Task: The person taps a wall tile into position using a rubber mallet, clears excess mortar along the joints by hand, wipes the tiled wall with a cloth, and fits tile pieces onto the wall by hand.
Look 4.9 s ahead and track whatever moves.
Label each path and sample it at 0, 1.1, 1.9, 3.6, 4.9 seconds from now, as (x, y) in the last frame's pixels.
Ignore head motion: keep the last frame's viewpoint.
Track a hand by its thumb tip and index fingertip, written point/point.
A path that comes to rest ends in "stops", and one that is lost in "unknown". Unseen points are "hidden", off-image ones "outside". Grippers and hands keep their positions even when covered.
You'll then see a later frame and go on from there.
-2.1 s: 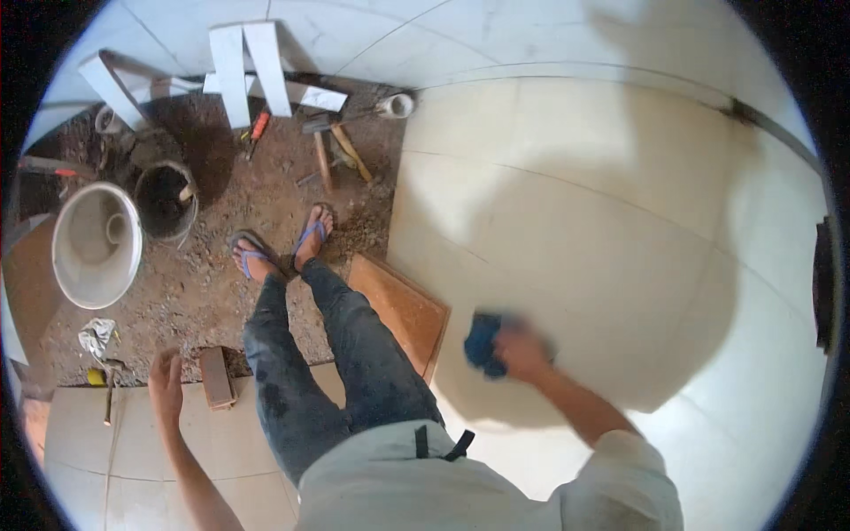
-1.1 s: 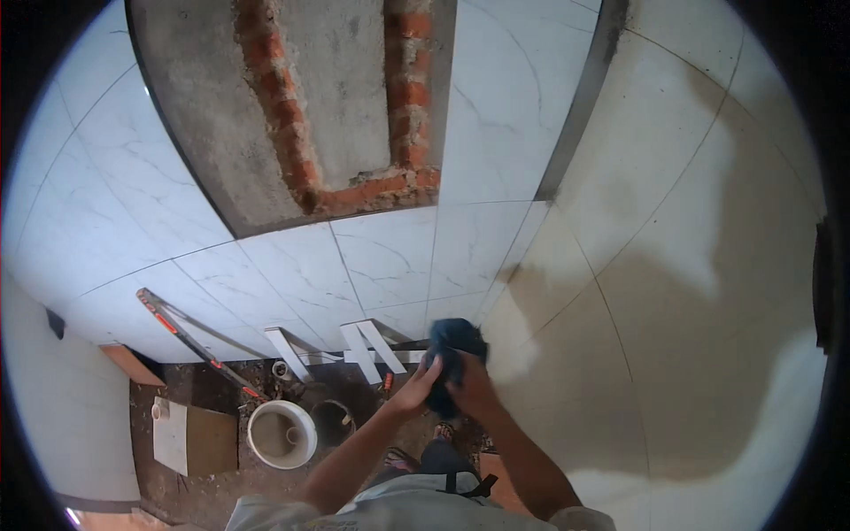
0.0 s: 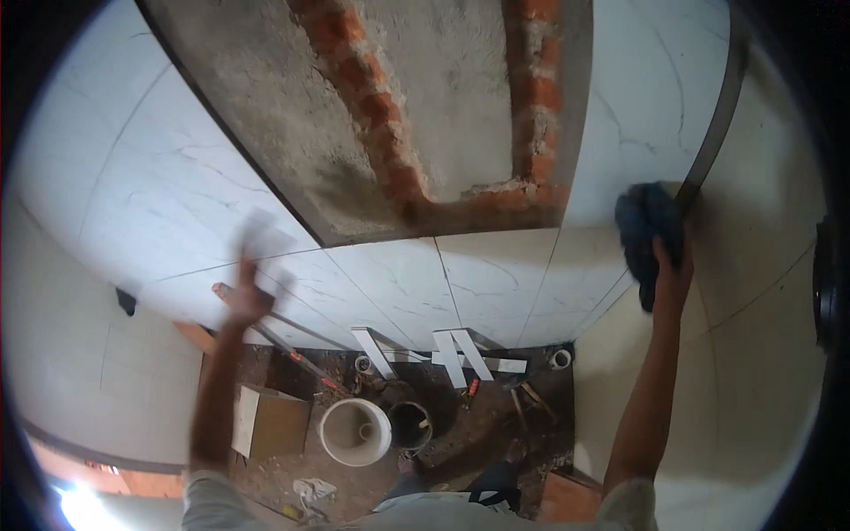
blue cloth: (648, 232) (402, 282) (376, 239) (505, 334) (430, 329)
left hand: (278, 279)/(273, 248) (198, 148)/(169, 112) (202, 140)/(176, 109) unknown
right hand: (650, 235)/(661, 221) (390, 277)/(425, 283) (354, 258)/(376, 241) (508, 325)/(518, 335) (459, 369)/(477, 345)

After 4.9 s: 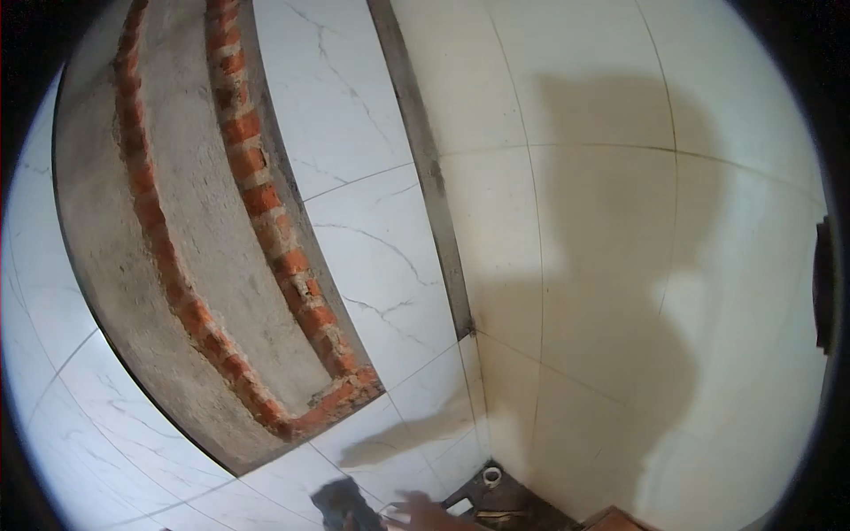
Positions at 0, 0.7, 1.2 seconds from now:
blue cloth: (345, 507) outside (554, 363)
left hand: (358, 517)/(348, 507) (296, 239)/(278, 208) (306, 231)/(287, 203)
right hand: (385, 522)/(388, 501) (455, 32)/outside (542, 368)/(537, 352)

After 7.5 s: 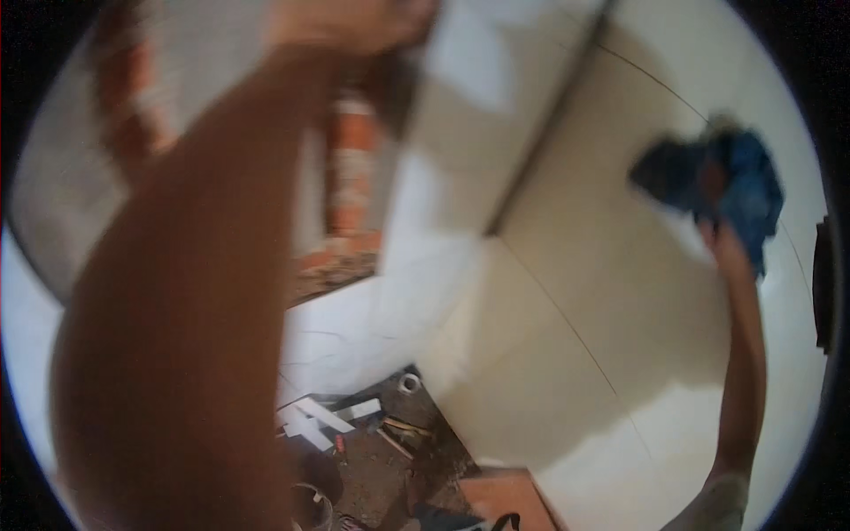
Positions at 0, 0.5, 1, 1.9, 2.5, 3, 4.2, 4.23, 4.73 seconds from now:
blue cloth: (720, 183) (644, 391) (358, 263) (419, 472) (355, 453) stops
narrow white tile strip: (323, 414) (323, 414) (323, 414) (323, 414) (313, 415) (330, 420) (574, 137) (576, 142) (549, 130)
left hand: (417, 4)/outside outside (257, 456)/(255, 439) outside outside outside (605, 111)/(600, 68) (606, 109)/(605, 69) (589, 90)/(582, 61)
right hand: (695, 213)/(699, 183) (637, 384)/(647, 370) (359, 372)/(363, 360) (411, 475)/(411, 467) (317, 412)/(325, 408) (350, 416)/(350, 411) (467, 337)/(457, 328) (467, 325)/(455, 313) (457, 361)/(447, 366)

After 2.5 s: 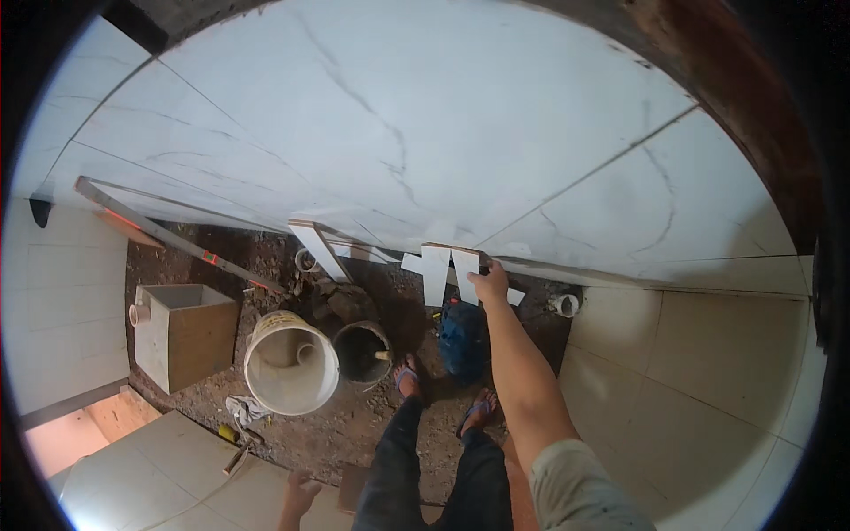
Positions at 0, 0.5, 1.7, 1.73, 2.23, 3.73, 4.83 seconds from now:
narrow white tile strip: (466, 275) (512, 324) hidden hidden hidden hidden hidden
left hand: (316, 484)/(308, 478) (324, 445)/(320, 434) unknown
right hand: (467, 270)/(478, 271) (524, 323)/(528, 315) (725, 363)/(720, 340) (737, 353)/(732, 323) (692, 375)/(677, 367) (773, 271)/(801, 264) (763, 266)/(799, 259)

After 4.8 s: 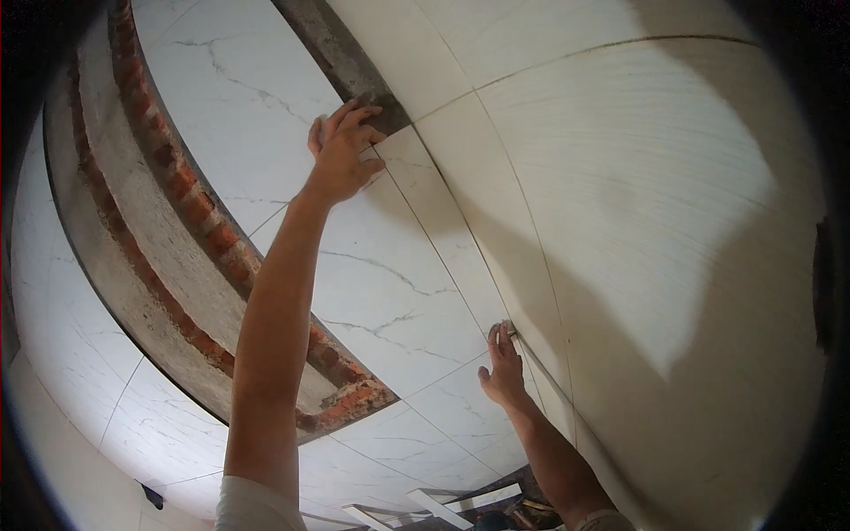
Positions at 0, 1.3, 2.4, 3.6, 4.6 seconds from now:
narrow white tile strip: (448, 226) (449, 225) (452, 228) (349, 364) (447, 262)
left hand: (380, 168)/(382, 148) (374, 161)/(381, 144) (406, 149)/(389, 141) (175, 381)/(166, 367) (383, 212)/(370, 181)
right hand: (482, 369)/(496, 325) (479, 367)/(495, 323) (481, 367)/(497, 324) (461, 342)/(411, 344) (438, 276)/(479, 239)

